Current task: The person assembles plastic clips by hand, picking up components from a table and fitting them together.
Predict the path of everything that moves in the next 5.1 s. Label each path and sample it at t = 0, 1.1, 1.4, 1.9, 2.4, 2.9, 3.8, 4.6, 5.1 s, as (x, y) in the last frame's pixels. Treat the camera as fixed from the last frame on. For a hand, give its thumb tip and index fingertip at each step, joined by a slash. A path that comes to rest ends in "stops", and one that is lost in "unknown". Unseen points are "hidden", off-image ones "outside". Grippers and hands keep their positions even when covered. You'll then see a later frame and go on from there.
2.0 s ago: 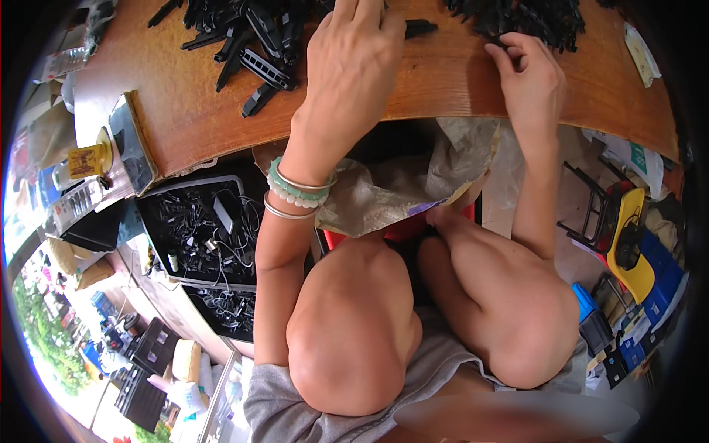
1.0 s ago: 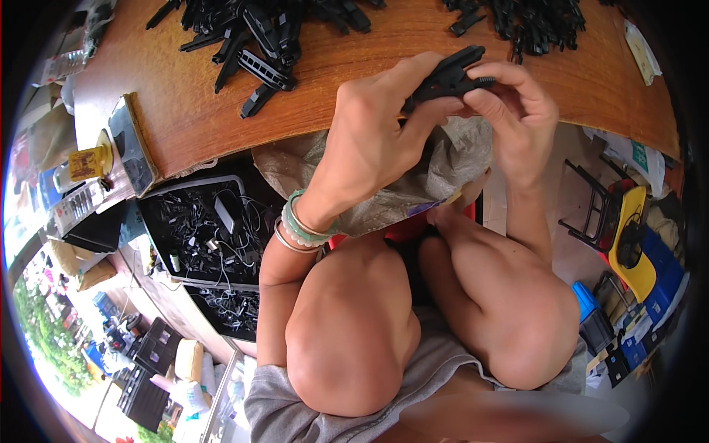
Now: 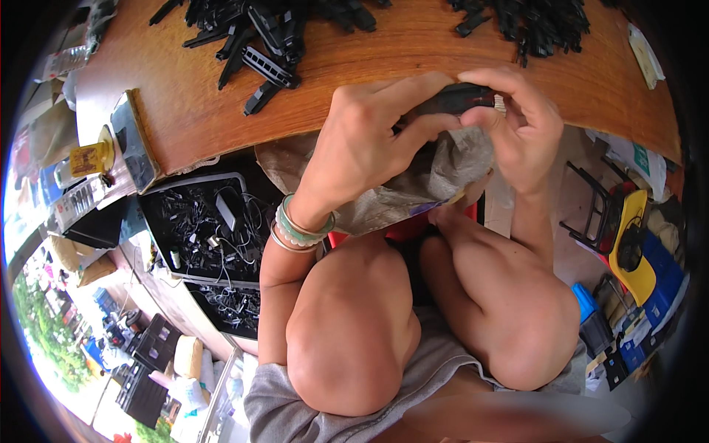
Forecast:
black plastic clip body: hidden (378, 61) (397, 47) (390, 11) (439, 6) stops
small black clip lever: hidden (457, 57) (433, 97) (435, 64) (456, 79) (460, 102) hidden hidden hidden
black plastic clip body: hidden hidden hidden (407, 41) (435, 65) (449, 89) hidden hidden hidden
left hand: (451, 124)/(447, 86) (395, 93)/(368, 70) (433, 69)/(401, 30) (415, 52)/(407, 33) (436, 88)/(431, 63) (443, 117)/(442, 77) (431, 103)/(426, 75) (356, 43)/(377, 26) (366, 50)/(388, 43)
right hand: (458, 106)/(466, 81) (466, 72)/(471, 57) (454, 100)/(450, 87) (453, 70)/(449, 57) (462, 86)/(463, 76) (464, 105)/(473, 84) (455, 115)/(457, 86) (442, 29)/(453, 16) (490, 42)/(497, 26)

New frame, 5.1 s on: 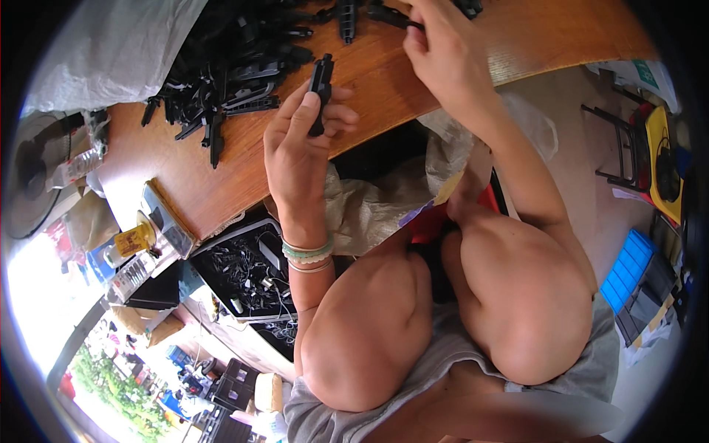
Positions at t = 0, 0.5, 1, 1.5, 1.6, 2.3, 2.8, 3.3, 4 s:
black plastic clip body: (319, 94) (337, 91) (370, 104) (382, 125) (381, 126) (387, 125) (391, 160) hidden hidden
small black clip lever: (408, 23) (373, 105) (390, 105) (406, 123) (405, 124) (410, 118) hidden hidden hidden
black plastic clip body: hidden (246, 110) (246, 110) (246, 110) (246, 110) (246, 110) (246, 110) (289, 118) (348, 114)
small black clip lever: hidden (384, 26) (384, 26) (384, 26) (384, 26) (384, 26) (384, 26) (401, 33) (383, 114)
left hand: (305, 96)/(326, 77) (320, 89)/(347, 79) (385, 125)/(370, 92) (392, 140)/(376, 104) (392, 142)/(374, 106) (396, 145)/(377, 118) (324, 120)/(313, 107) (284, 105)/(273, 96) (350, 109)/(357, 92)
right hand: (416, 27)/(412, 9) (400, 74)/(390, 66) (398, 99)/(386, 76) (398, 135)/(383, 91) (399, 136)/(382, 92) (406, 127)/(396, 99) (407, 121)/(397, 102) (405, 35)/(403, 19) (393, 110)/(386, 100)

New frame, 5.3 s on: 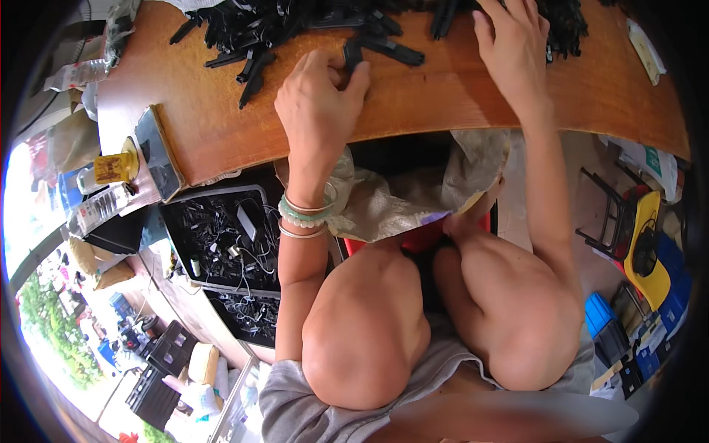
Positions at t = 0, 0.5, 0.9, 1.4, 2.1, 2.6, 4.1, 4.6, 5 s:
black plastic clip body: (443, 18) (443, 18) (443, 18) (443, 18) (443, 18) (441, 64) (466, 120) hidden hidden
black plastic clip body: (351, 60) (343, 68) (383, 86) (454, 99) (461, 123) hidden hidden hidden hidden
small black clip lever: hidden (498, 67) (486, 72) (472, 117) (479, 128) hidden hidden hidden hidden
small black clip lever: hidden hidden hidden (531, 75) (531, 75) (538, 73) (484, 125) hidden hidden
black plastic clip body: (392, 50) (392, 50) (392, 50) (392, 50) (392, 50) (392, 50) (392, 50) (375, 58) (423, 89)
small black clip lever: hidden hidden hidden hidden hidden hidden (424, 61) (426, 52) (441, 111)
pile of small black clip levers: (553, 25) (523, 39) stops
left hand: (365, 67)/(338, 72) (338, 67)/(330, 65) (356, 66)/(376, 68) (449, 117)/(446, 94) (459, 141)/(460, 107) (430, 91)/(447, 71) (455, 139)/(457, 108) (392, 61)/(362, 64) (410, 74)/(413, 71)
right hand: (482, 9)/outside (540, 61)/(530, 46) (503, 73)/(499, 65) (463, 119)/(466, 106) (474, 122)/(482, 98) (534, 77)/(542, 70) (481, 126)/(487, 101) (447, 63)/(450, 58) (456, 103)/(449, 92)

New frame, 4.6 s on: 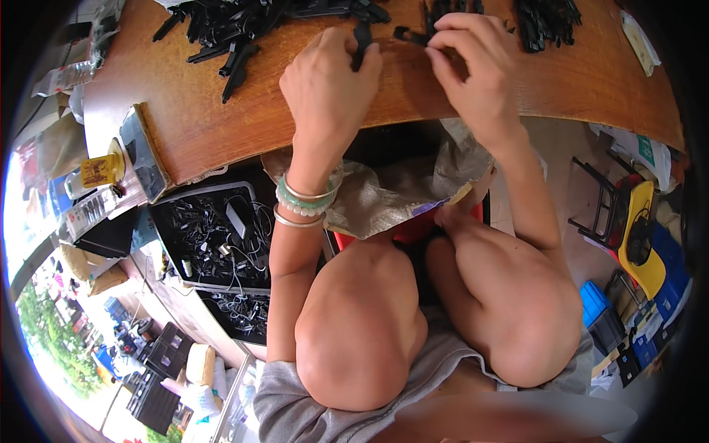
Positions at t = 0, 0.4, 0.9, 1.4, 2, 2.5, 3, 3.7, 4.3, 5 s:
black plastic clip body: (361, 44) (412, 74) (440, 85) (432, 95) hidden hidden hidden hidden hidden hidden
small black clip lever: (415, 38) (431, 97) (456, 98) (454, 100) hidden hidden hidden hidden hidden hidden
black plastic clip body: hidden hidden hidden hidden (342, 37) (433, 83) (439, 94) (452, 106) (453, 114) hidden
small black clip lever: hidden hidden hidden hidden (477, 48) (442, 104) (454, 107) (470, 121) (469, 119) hidden
black plastic clip body: hidden hidden hidden hidden hidden (283, 36) (283, 36) (283, 36) (283, 36) (314, 33)
left hand: (380, 48)/(349, 52) (398, 60)/(401, 57) (436, 110)/(437, 69) (428, 112)/(428, 84) (349, 34)/(335, 24) (426, 81)/(432, 68) (441, 116)/(444, 79) (441, 133)/(445, 90) (445, 133)/(451, 95) (299, 43)/(297, 38)
right hand: (437, 49)/(440, 44) (447, 89)/(440, 78) (459, 84)/(463, 55) (455, 102)/(453, 76) (493, 62)/(493, 59) (450, 105)/(456, 90) (457, 105)/(472, 91) (452, 139)/(453, 79) (453, 123)/(463, 93) (475, 59)/(479, 53)

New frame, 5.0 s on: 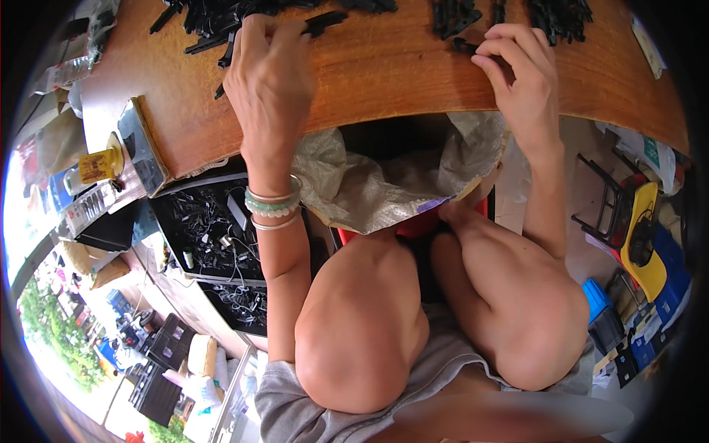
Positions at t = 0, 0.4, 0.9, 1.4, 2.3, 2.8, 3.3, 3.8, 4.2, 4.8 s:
black plastic clip body: (314, 24) (447, 80) (453, 96) (448, 108) hidden hidden hidden hidden hidden hidden
small black clip lever: (471, 48) (460, 101) (470, 112) (466, 112) hidden hidden hidden hidden hidden hidden
black plastic clip body: (223, 86) (223, 86) (223, 86) (223, 86) (354, 51) (432, 69) (440, 89) (440, 97) (438, 102) hidden
small black clip lever: hidden hidden hidden hidden (463, 33) (457, 85) (460, 105) (464, 102) hidden hidden
pile of black clip bodies: (224, 17) (224, 17) (224, 17) (224, 17) (224, 17) (224, 17) (224, 17) (224, 17) (224, 17) outside
left hand: (298, 35)/(296, 30) (430, 91)/(431, 74) (437, 115)/(445, 79) (440, 132)/(438, 94) (352, 43)/(347, 50) (415, 66)/(432, 58) (439, 115)/(440, 65) (436, 112)/(437, 76) (420, 95)/(413, 59) outside
right hand: (481, 53)/(485, 47) (458, 107)/(465, 90) (461, 108)/(475, 70) (458, 129)/(462, 93) (457, 43)/(458, 21) (464, 79)/(461, 70) (458, 86)/(469, 64) (458, 91)/(458, 69) (451, 102)/(448, 81) outside

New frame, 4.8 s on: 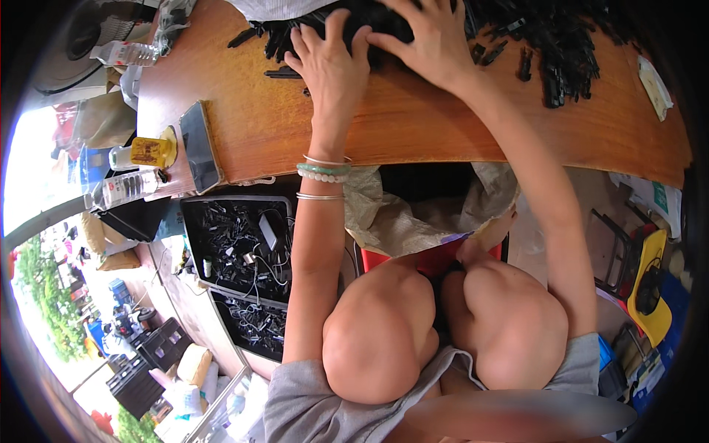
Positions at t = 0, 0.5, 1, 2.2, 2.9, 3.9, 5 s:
pile of black clip bodies: (360, 31) (397, 55) (385, 83) stops
pile of small black clip levers: (548, 42) (548, 42) (554, 67) (535, 103) stops
black plastic clip body: hidden hidden hidden (504, 138) (487, 158) (506, 177) hidden
small black clip lever: hidden hidden hidden (547, 136) (498, 179) (511, 192) hidden
left hand: (371, 32)/(346, 14) (400, 87)/(376, 58) (491, 155)/(501, 98) (478, 121)/(485, 108) (477, 149)/(483, 129) (493, 196)/(505, 164) (469, 130)/(450, 135)
right hand: (380, 41)/outside (477, 50)/(480, 28) (516, 32)/(531, 9) (551, 133)/(534, 120) (487, 187)/(491, 171) (508, 185)/(521, 160) (491, 152)/(495, 141)

